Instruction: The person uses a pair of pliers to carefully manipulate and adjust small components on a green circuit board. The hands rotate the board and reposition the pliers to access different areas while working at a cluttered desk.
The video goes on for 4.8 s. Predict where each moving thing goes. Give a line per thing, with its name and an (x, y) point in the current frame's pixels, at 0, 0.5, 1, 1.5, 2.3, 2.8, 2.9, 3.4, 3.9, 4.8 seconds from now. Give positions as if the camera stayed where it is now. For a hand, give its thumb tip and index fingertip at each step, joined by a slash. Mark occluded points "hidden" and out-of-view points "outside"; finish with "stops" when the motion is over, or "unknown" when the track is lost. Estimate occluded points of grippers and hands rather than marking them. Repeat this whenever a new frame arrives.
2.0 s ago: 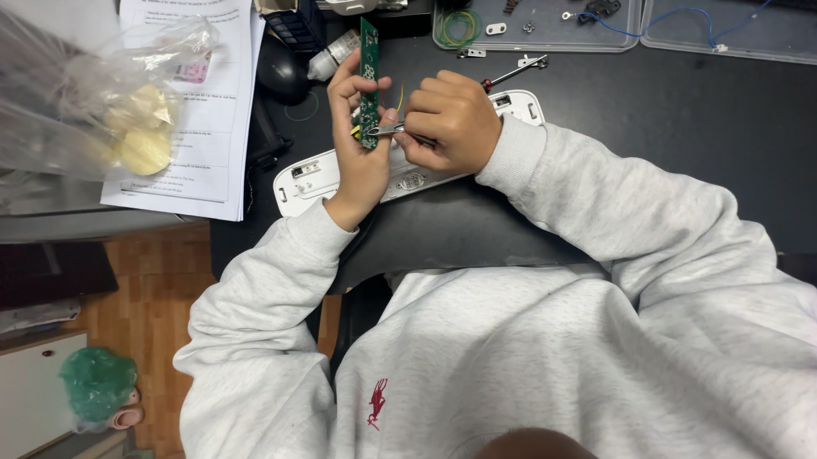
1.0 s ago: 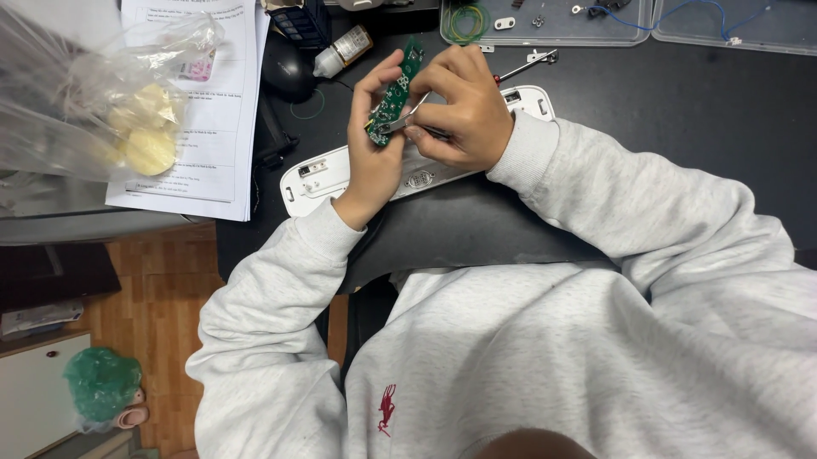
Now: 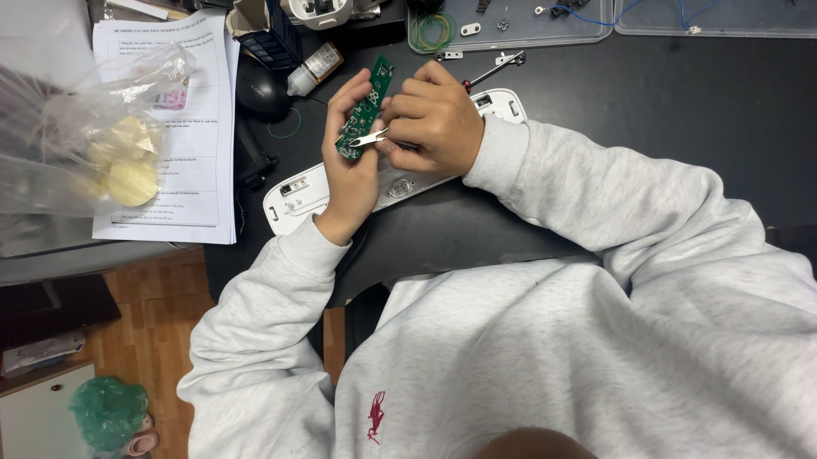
green circuit board: (365, 110) (367, 109) (366, 108) (366, 108) (364, 107) (366, 112) (367, 110) (366, 111) (370, 117) (342, 109)
left hand: (382, 122)/(370, 88) (383, 123)/(375, 93) (385, 126)/(374, 93) (383, 122)/(375, 94) (382, 122)/(375, 93) (383, 124)/(374, 95) (386, 125)/(374, 95) (385, 126)/(374, 94) (383, 134)/(378, 91) (359, 121)/(350, 83)

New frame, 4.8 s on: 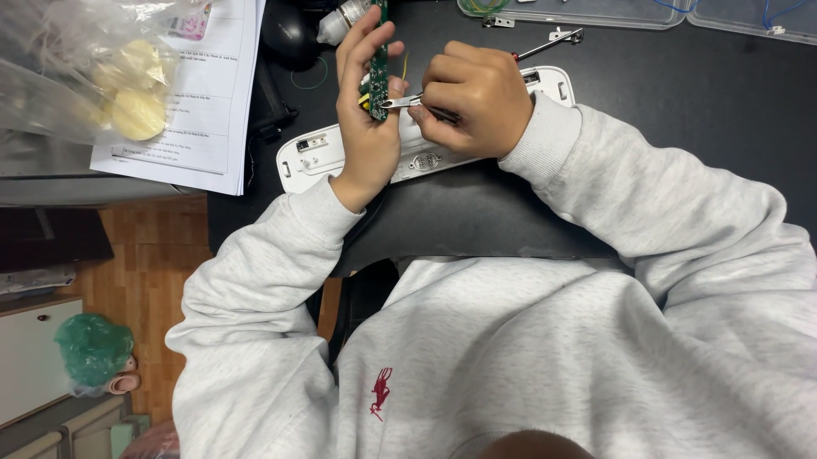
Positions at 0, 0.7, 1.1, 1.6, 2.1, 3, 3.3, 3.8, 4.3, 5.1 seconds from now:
green circuit board: (379, 59) (379, 50) (381, 49) (384, 49) (385, 48) (389, 49) (393, 52) (396, 55) (388, 57) (388, 57)
left hand: (395, 75)/(392, 30) (398, 70)/(389, 29) (400, 73)/(393, 31) (404, 74)/(397, 36) (404, 73)/(399, 36) (405, 71)/(402, 38) (410, 73)/(397, 33) (416, 78)/(403, 41) (409, 79)/(409, 56) (409, 72)/(413, 49)
right hand: (408, 102)/(438, 111) (410, 102)/(438, 109) (409, 100)/(437, 107) (412, 101)/(439, 107) (412, 102)/(441, 109) (411, 103)/(436, 107) (411, 103)/(433, 108) (414, 102)/(422, 104) (411, 107)/(435, 116) (416, 103)/(439, 106)

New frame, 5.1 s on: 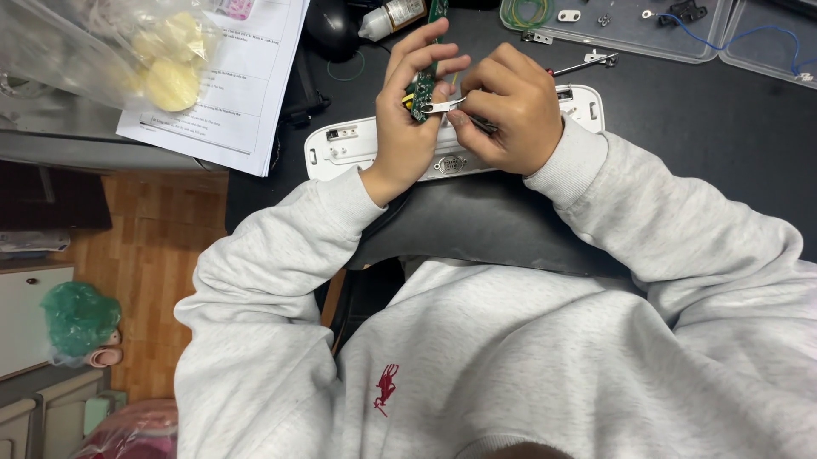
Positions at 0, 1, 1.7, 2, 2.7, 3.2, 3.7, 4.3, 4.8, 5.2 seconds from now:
left hand: (447, 77)/(455, 55) (432, 91)/(450, 48) (433, 90)/(455, 52) (435, 85)/(451, 49) (442, 86)/(458, 49) (440, 92)/(455, 51) (437, 81)/(451, 48) (435, 85)/(454, 46) (442, 86)/(454, 47) (443, 81)/(455, 46)

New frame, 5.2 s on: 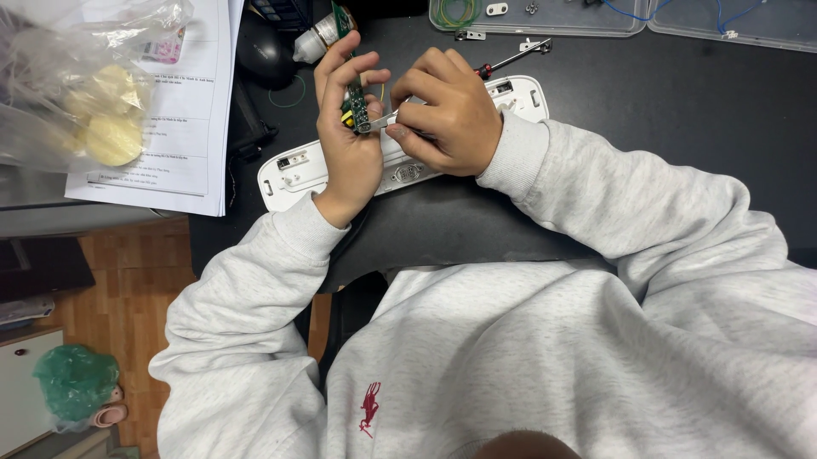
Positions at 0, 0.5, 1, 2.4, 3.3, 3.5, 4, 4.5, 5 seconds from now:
left hand: (377, 98)/(378, 64) (379, 108)/(385, 64) (385, 111)/(388, 68) (389, 118)/(388, 75) (385, 115)/(387, 74) (379, 113)/(386, 75) (379, 119)/(386, 75) (374, 115)/(382, 71) (376, 109)/(382, 70)
right hand: (386, 124)/(409, 125) (385, 125)/(399, 122) (384, 127)/(399, 124) (385, 125)/(403, 124) (379, 129)/(396, 124) (384, 127)/(401, 123) (380, 126)/(394, 121) (382, 128)/(406, 125) (381, 124)/(395, 114)

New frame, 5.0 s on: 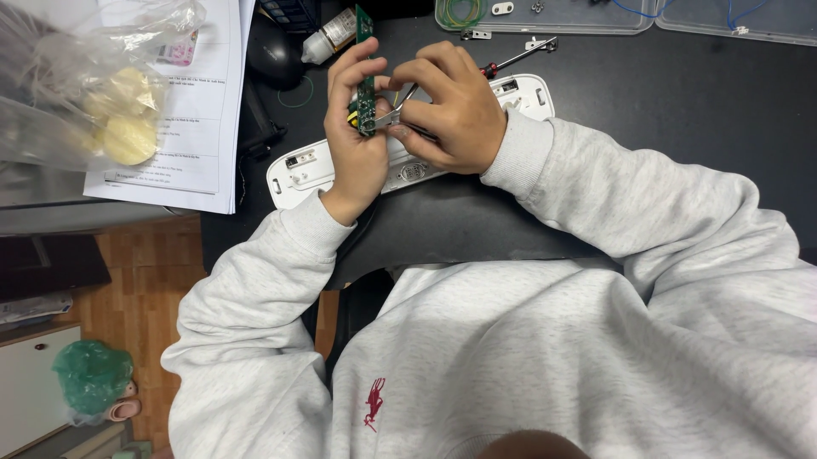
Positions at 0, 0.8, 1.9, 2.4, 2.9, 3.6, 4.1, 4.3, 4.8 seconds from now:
green circuit board: (365, 73) (392, 97) stops
left hand: (382, 109)/(387, 70) (400, 117)/(389, 64) (403, 118)/(399, 70) (401, 118)/(391, 66) (405, 112)/(392, 64) (415, 107)/(377, 56) (416, 117)/(380, 65) (404, 114)/(381, 67) (415, 122)/(386, 66)
right hand: (386, 123)/(401, 113) (385, 115)/(406, 108) (382, 116)/(405, 106) (385, 121)/(418, 107) (384, 120)/(419, 101) (393, 118)/(415, 98) (400, 135)/(407, 109) (410, 140)/(415, 113) (405, 135)/(412, 108)

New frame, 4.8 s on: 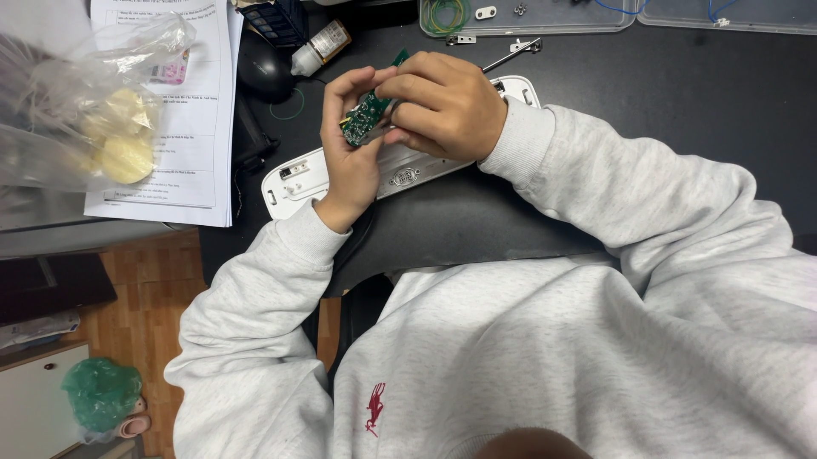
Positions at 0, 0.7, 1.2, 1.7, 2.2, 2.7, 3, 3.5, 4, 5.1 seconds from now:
right hand: (390, 142)/(397, 115) (381, 120)/(395, 115) (379, 131)/(388, 115) (383, 134)/(388, 116) (380, 129)/(394, 115) (378, 127)/(398, 112) (380, 127)/(397, 111) (378, 123)/(397, 111) stops

